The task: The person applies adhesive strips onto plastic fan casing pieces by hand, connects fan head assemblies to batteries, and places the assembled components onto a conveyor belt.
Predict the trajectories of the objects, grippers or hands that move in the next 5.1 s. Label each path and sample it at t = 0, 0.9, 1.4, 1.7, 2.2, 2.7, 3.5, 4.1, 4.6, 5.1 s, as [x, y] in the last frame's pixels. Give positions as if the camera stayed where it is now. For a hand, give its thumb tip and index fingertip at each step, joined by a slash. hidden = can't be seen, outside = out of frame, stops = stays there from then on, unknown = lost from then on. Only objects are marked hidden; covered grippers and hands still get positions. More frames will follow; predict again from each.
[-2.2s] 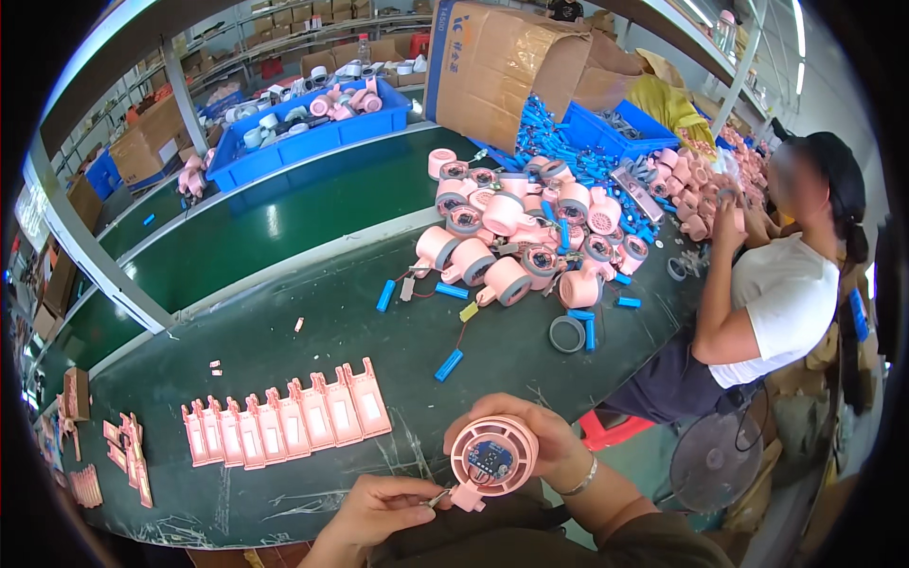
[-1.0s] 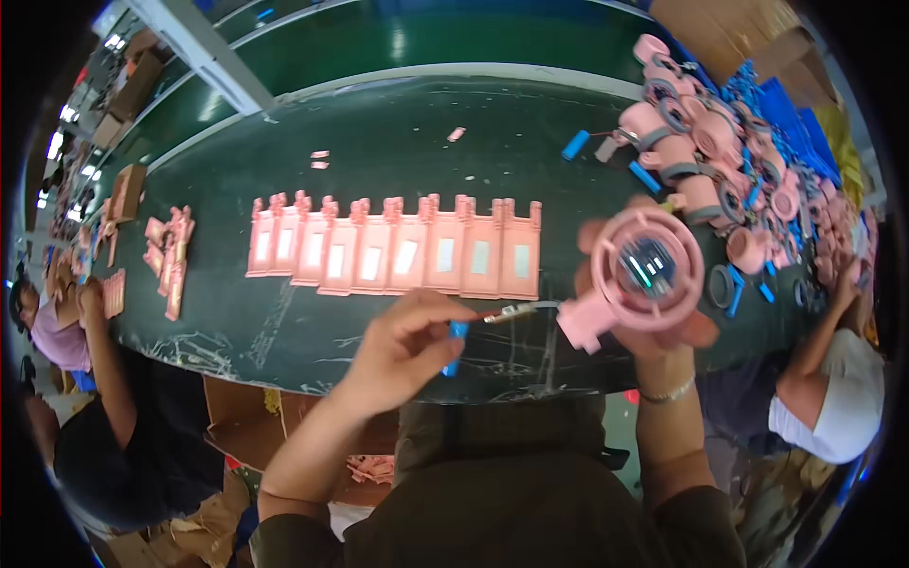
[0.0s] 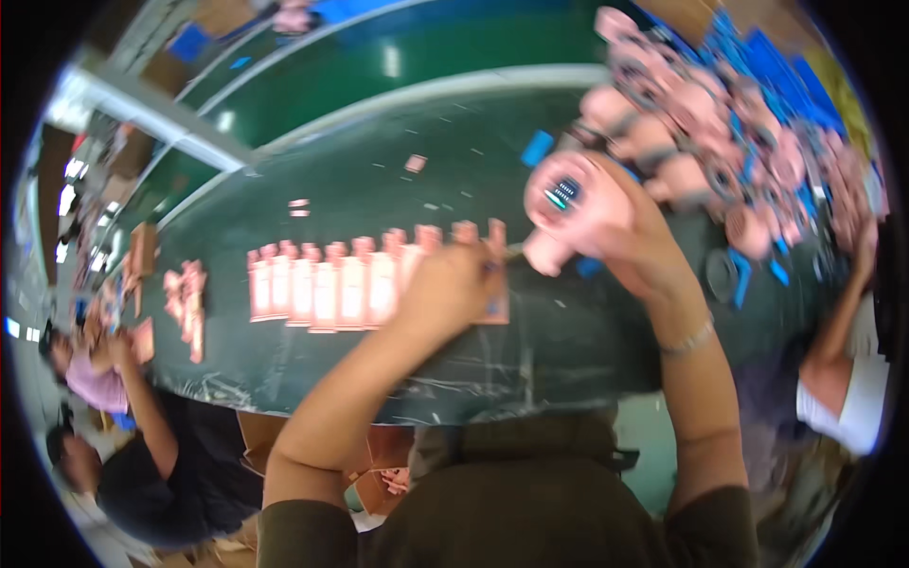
pink fan head with wired battery: [574, 202] [549, 97] [452, 26] [273, 84] stops
pink grey-rimmed fan head with wired battery: [606, 111] [606, 111] [606, 111] [611, 110] [595, 101] [627, 77] [627, 96] [561, 193] [584, 254] [598, 249]
pink plastic handle casing: [490, 277] [366, 131] [368, 45] [264, 103] stops
left hand: [496, 271]/[489, 260] [414, 134]/[406, 114] [365, 84]/[363, 65] [360, 138]/[364, 109] [497, 180]/[503, 157] [573, 179]/[563, 140] [518, 224]/[560, 208] [497, 356]/[530, 310] [492, 417]/[525, 353] [496, 397]/[499, 366]
right hand: [593, 238]/[566, 158] [523, 116]/[509, 65] [473, 41]/[469, 11] [618, 111]/[612, 90] [601, 126]/[592, 87] [617, 102]/[618, 59] [586, 151]/[660, 43] [550, 260]/[597, 127] [554, 326]/[628, 187] [553, 300]/[608, 177]

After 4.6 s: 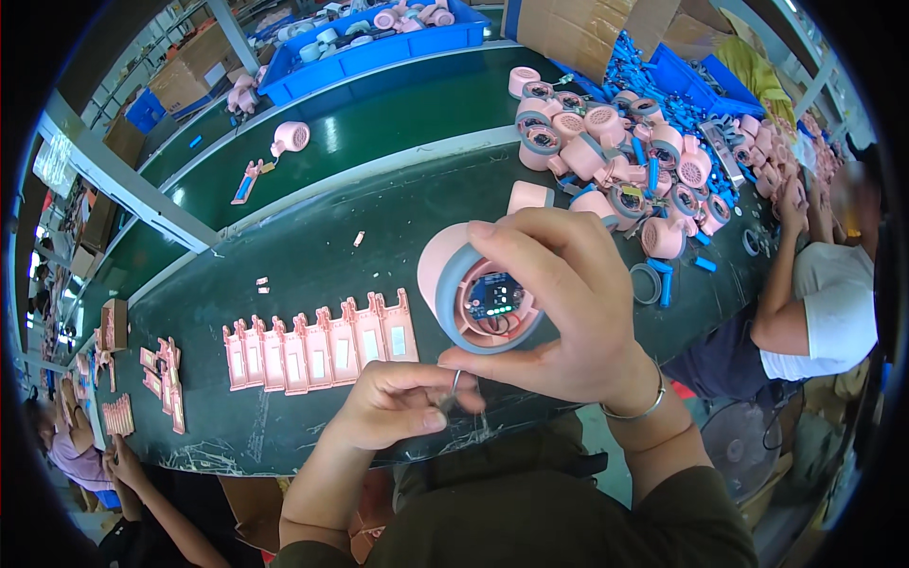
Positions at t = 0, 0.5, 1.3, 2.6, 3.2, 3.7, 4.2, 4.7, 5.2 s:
pink grey-rimmed fan head with wired battery: [480, 288] [493, 288] [420, 183] [261, 164] stops
pink grey-rimmed fan head with wired battery: [530, 200] [530, 200] hidden [526, 208] [344, 418] [443, 329] [374, 229] [397, 110] [308, 116]
pink plastic handle casing: [396, 331] [396, 331] [385, 300] [294, 175] stops
pink plastic handle casing: [369, 338] [369, 338] [369, 338] [369, 338] [369, 338] [369, 338] [368, 333] [334, 187] [286, 168]
left hand: [444, 429]/[462, 375] [455, 424]/[452, 398] [383, 287]/[374, 278] [492, 321]/[490, 294] [454, 437]/[457, 400] [470, 426]/[458, 398] [372, 325]/[360, 320] [334, 183]/[325, 181] [371, 209]/[366, 187]
right hand: [468, 344]/[481, 237] [472, 328]/[484, 230] [405, 216]/[406, 158] [525, 238]/[510, 176] [441, 416]/[390, 394] [532, 343]/[518, 229] [390, 240]/[391, 185] [387, 128]/[411, 98] [473, 228]/[475, 185]

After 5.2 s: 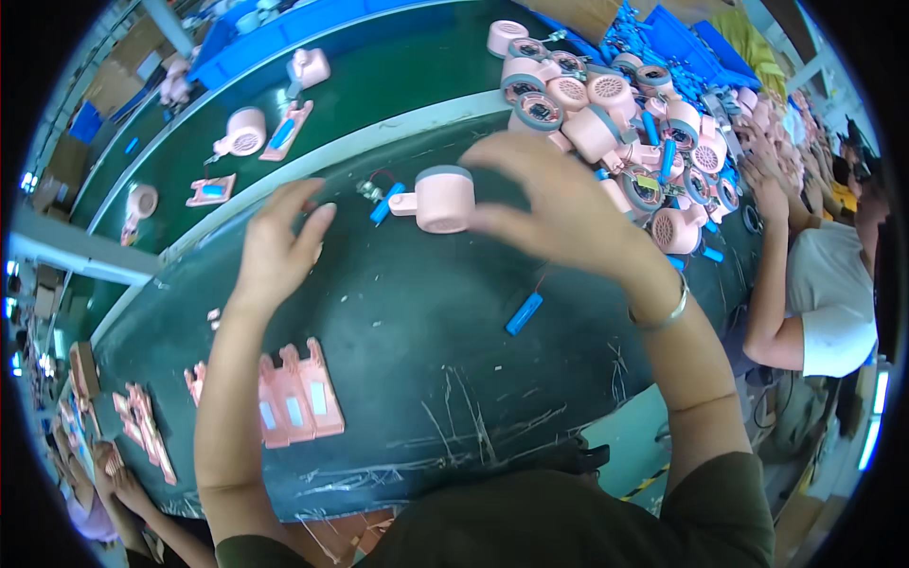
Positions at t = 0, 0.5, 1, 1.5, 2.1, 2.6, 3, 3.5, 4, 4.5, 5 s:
pink grey-rimmed fan head with wired battery: [443, 199] [442, 224] [517, 353] [576, 417] [384, 243] [343, 95] [291, 57] stops
pink grey-rimmed fan head with wired battery: hidden hidden hidden hidden hidden hidden [524, 72] [542, 110] [513, 478] [478, 526] [299, 437]
pink plastic handle casing: [318, 390] [318, 390] [318, 390] [318, 390] [324, 374] [259, 217] [280, 107] stops
left hand: [327, 209]/[318, 180] [378, 328]/[314, 241] [426, 497]/[450, 460] [468, 488]/[463, 425] [313, 385]/[304, 369] [248, 212]/[240, 217] [256, 194]/[245, 162] [349, 259]/[335, 201] [399, 401]/[439, 360] [442, 475]/[461, 422] [356, 460]/[345, 437]
right hand: [465, 236]/[465, 178] [448, 298]/[427, 189] [532, 459]/[523, 372] [549, 492]/[575, 445] [381, 358]/[331, 289] [314, 135]/[341, 65] [506, 84]/[500, 67] [511, 146]/[520, 71] [447, 319]/[459, 198] [453, 418]/[435, 378] [359, 359]/[312, 295]

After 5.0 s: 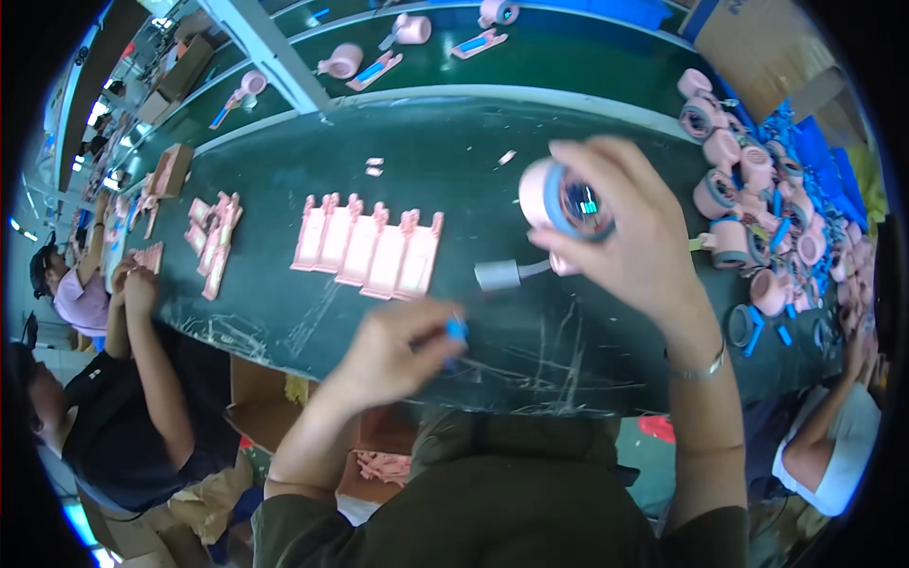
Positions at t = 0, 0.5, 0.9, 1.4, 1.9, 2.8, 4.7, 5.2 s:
pink grey-rimmed fan head with wired battery: [565, 200] [482, 150] [599, 17] outside stops
pink grey-rimmed fan head with wired battery: [695, 85] [695, 85] [695, 85] [687, 81] [686, 22] [733, 248] outside outside
pink plastic handle casing: [418, 258] [419, 256] [507, 47] [497, 5] stops
left hand: [451, 343]/[457, 314] [419, 263]/[410, 254] [489, 74]/[479, 67] [445, 110]/[444, 74] [499, 116]/[503, 72] [581, 320]/[587, 287] [482, 73]/[479, 48] [481, 140]/[488, 112]
right hand: [546, 229]/[558, 151] [473, 184]/[471, 128] [559, 50]/[582, 29] [678, 71]/[694, 53] [680, 39]/[675, 11] [770, 288]/[706, 183] [672, 60]/[673, 51] [680, 138]/[671, 103]

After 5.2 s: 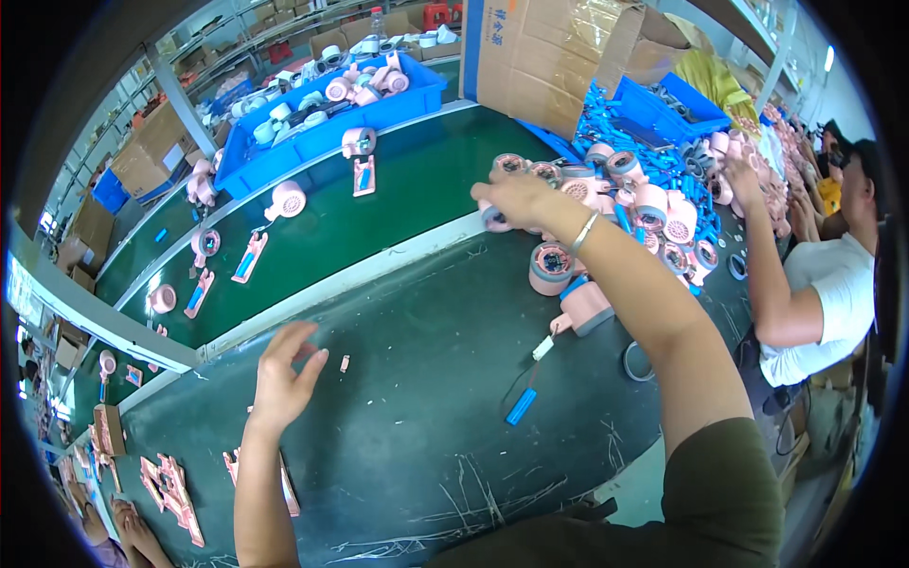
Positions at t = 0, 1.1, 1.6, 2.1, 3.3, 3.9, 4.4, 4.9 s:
pink grey-rimmed fan head with wired battery: [497, 210] [450, 415] [452, 415] [487, 434] [274, 420] [383, 417] [403, 406] [404, 411]
pink plastic handle casing: [282, 481] [282, 481] [282, 481] [282, 481] [287, 475] [361, 476] [382, 462] [363, 451]
left hand: [321, 355]/[314, 326] [434, 456]/[425, 445] [433, 468]/[420, 450] [487, 509]/[478, 485] [283, 472]/[276, 469] [381, 477]/[346, 452] [394, 453]/[381, 447] [387, 460]/[376, 444]
right hand: [503, 219]/[480, 188] [455, 469]/[449, 348] [455, 480]/[453, 353] [464, 507]/[512, 395] [281, 455]/[259, 392] [389, 443]/[386, 361] [398, 445]/[402, 366] [402, 452]/[402, 368]

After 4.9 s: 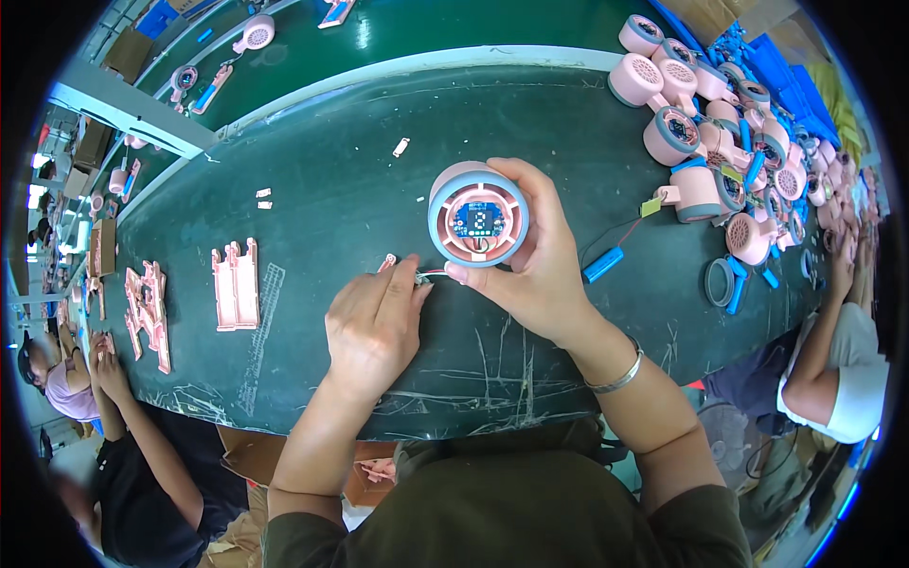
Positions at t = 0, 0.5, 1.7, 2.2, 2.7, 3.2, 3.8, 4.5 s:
pink grey-rimmed fan head with wired battery: [477, 214] [483, 221] [498, 207] [521, 198] [520, 213] [525, 195] [557, 251] [768, 400]
pink plastic handle casing: [389, 267] [393, 268] [420, 310] [428, 319] [448, 314] [439, 296] [411, 315] [530, 467]
left hand: [416, 287]/[411, 259] [425, 301]/[420, 269] [427, 358]/[415, 329] [432, 372]/[424, 334] [441, 355]/[434, 323] [440, 329]/[417, 266] [482, 335]/[478, 315] [676, 497]/[700, 480]
right hand: [451, 275]/[489, 161] [457, 283]/[493, 165] [614, 174]/[486, 179] [523, 224]/[554, 131] [508, 229]/[523, 146] [494, 238]/[530, 131] [481, 338]/[576, 169] [820, 450]/[804, 252]

